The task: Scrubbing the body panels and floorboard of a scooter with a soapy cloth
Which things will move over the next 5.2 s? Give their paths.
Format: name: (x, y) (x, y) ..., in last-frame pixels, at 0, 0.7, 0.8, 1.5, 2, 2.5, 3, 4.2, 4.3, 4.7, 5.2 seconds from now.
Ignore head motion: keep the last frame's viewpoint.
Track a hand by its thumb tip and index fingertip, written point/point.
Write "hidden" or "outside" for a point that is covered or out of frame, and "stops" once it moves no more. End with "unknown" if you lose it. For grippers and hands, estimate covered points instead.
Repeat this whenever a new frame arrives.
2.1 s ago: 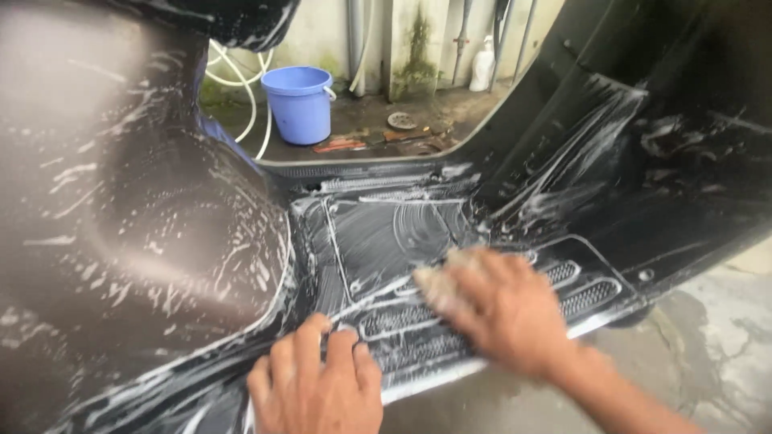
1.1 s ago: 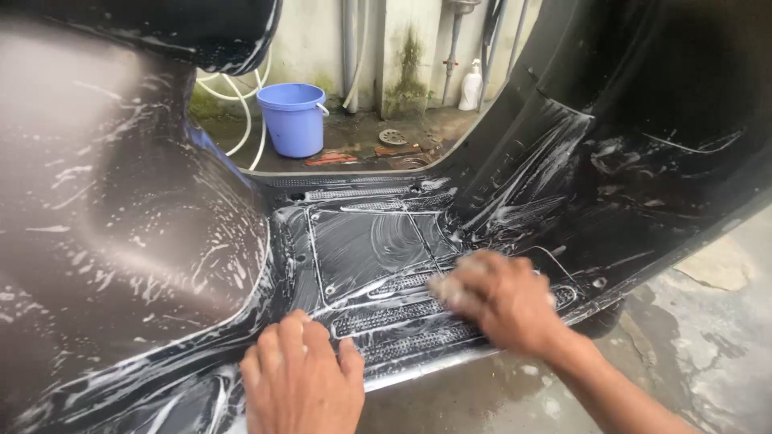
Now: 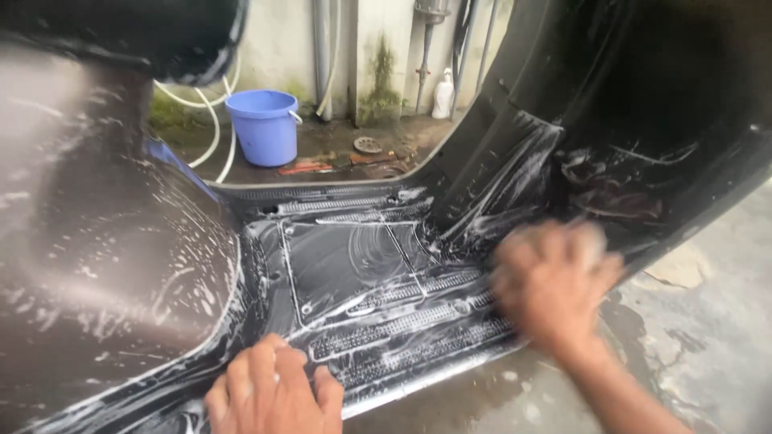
soapy beige cloth: (555, 250) (381, 299) (368, 312) (262, 356) (286, 320) (301, 252) (358, 242) (447, 303) (441, 300) (449, 308) (414, 280)
left hand: (323, 379)/(297, 365) (322, 378)/(294, 358) (319, 376)/(298, 364) (84, 406)/(102, 380) (108, 397)/(133, 366) (273, 386)/(256, 388) (308, 373)/(276, 375) (313, 373)/(290, 364) (310, 375)/(297, 365) (308, 371)/(297, 366) (318, 374)/(296, 366)
right hand: (504, 271)/(508, 243) (368, 320)/(364, 293) (355, 337)/(352, 299) (253, 398)/(235, 362) (274, 348)/(270, 311) (284, 258)/(291, 242) (335, 250)/(341, 242) (426, 322)/(429, 292) (431, 320)/(419, 293) (434, 338)/(431, 300) (405, 300)/(405, 271)

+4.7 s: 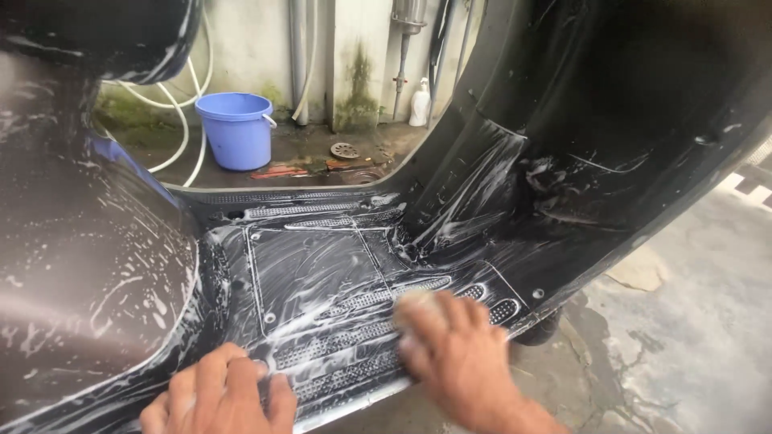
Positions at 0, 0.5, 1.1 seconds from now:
soapy beige cloth: (417, 310) (381, 282) (295, 302)
left hand: (270, 379)/(257, 375) (280, 383)/(255, 375) (235, 405)/(231, 378)
right hand: (402, 340)/(399, 301) (372, 302)/(373, 273) (276, 336)/(281, 303)

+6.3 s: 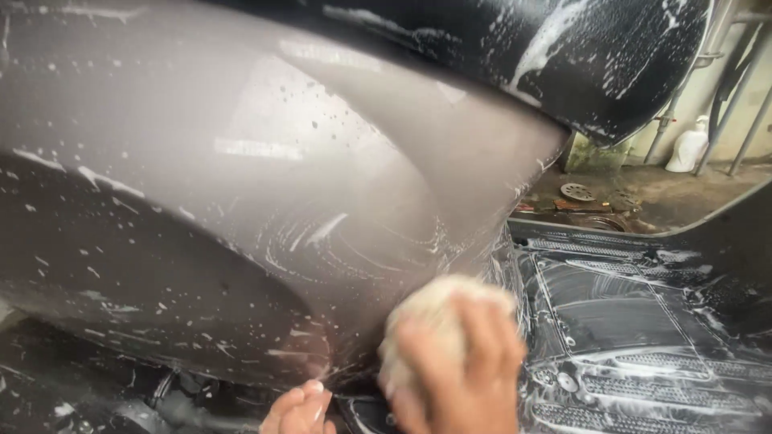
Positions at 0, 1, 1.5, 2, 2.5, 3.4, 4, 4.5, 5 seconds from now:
soapy beige cloth: (444, 328) (562, 295) (537, 266) (554, 306) (533, 390) (448, 425) (552, 284) (661, 266) (639, 318)
left hand: (330, 423)/(307, 395) (492, 405)/(492, 386) (503, 404)/(490, 381) (484, 395)/(495, 366) (464, 374)/(466, 351) (403, 384)/(407, 370) (539, 410)/(531, 391) (548, 400)/(541, 387) (638, 403)/(639, 371)
right hand: (397, 363)/(411, 331) (567, 280)/(560, 249) (544, 254)/(542, 238) (553, 324)/(555, 288) (534, 427)/(525, 383) outside/(444, 426) (545, 288)/(542, 281) (623, 271)/(635, 266) (646, 318)/(638, 293)

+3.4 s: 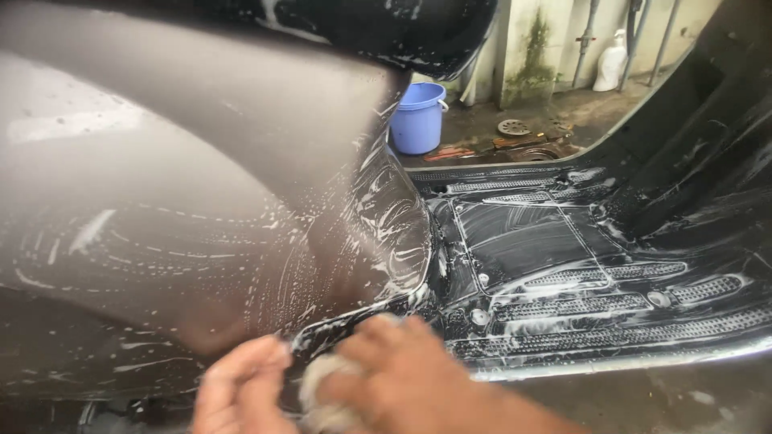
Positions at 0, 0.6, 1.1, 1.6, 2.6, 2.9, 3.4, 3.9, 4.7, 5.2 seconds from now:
soapy beige cloth: (332, 386) (453, 223) (547, 187) (527, 241) outside (587, 299) (460, 332) (494, 287) (469, 196) (628, 243)
left hand: (281, 358)/(283, 343) (432, 348)/(425, 333) (440, 337)/(434, 326) (516, 322)/(517, 292) (506, 329)/(506, 311) (502, 320)/(508, 301) (387, 323)/(398, 297) (413, 328)/(423, 302) (481, 322)/(474, 313) (492, 324)/(491, 311)
right hand: (344, 421)/(329, 388) (445, 229)/(447, 222) (512, 198)/(529, 191) (530, 240)/(528, 217) outside (586, 310)/(574, 273) (452, 366)/(444, 317) (482, 330)/(470, 287) (468, 203)/(475, 197) (602, 258)/(612, 234)

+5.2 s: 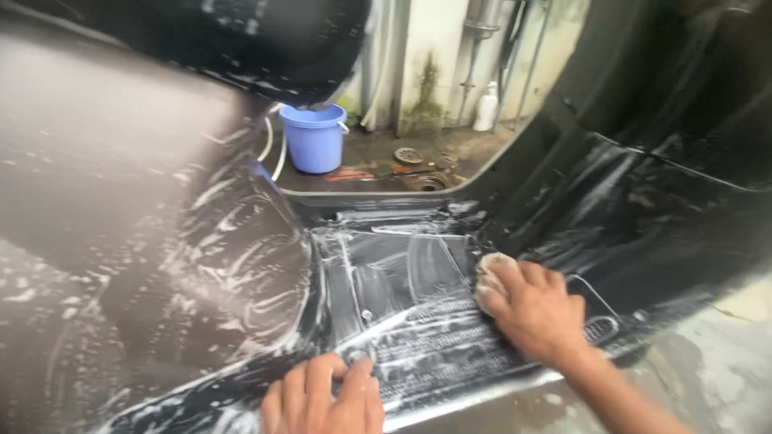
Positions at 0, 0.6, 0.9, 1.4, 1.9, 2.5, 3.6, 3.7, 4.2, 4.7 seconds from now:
soapy beige cloth: (495, 277) (635, 281) (491, 327) (627, 274) (491, 305) (408, 335) (338, 240) (365, 211) (389, 263) (410, 253)
left hand: (367, 377)/(367, 361) (400, 397)/(389, 369) (398, 396)/(388, 371) (408, 391)/(394, 369) (405, 401)/(392, 363) (239, 420)/(255, 376) (355, 348)/(368, 331) (356, 349)/(374, 333) (376, 353)/(388, 343) (387, 374)/(395, 360)
right hand: (474, 293)/(482, 267) (587, 286)/(595, 252) (487, 353)/(480, 306) (578, 276)/(591, 258) (477, 334)/(472, 302) (404, 347)/(389, 321) (327, 253)/(328, 221) (350, 227)/(361, 207) (386, 263)/(386, 236) (394, 268)/(390, 250)

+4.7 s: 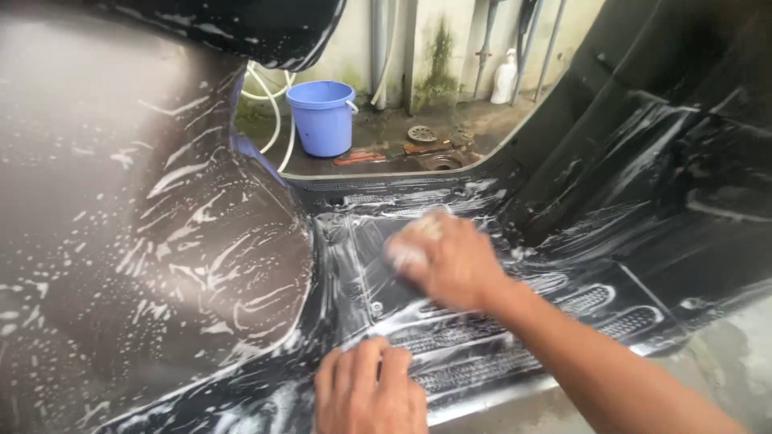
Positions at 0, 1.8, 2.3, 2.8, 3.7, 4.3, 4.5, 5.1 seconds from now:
soapy beige cloth: (416, 244) (573, 198) (672, 71) (711, 207) (511, 313) (441, 367) (450, 319) (343, 380)
right hand: (399, 261)/(394, 240) (586, 242)/(538, 203) (646, 130)/(621, 90) (746, 196)/(770, 158) (502, 347)/(473, 306) (428, 408)/(415, 357) (423, 348)/(433, 304) outside/(311, 391)

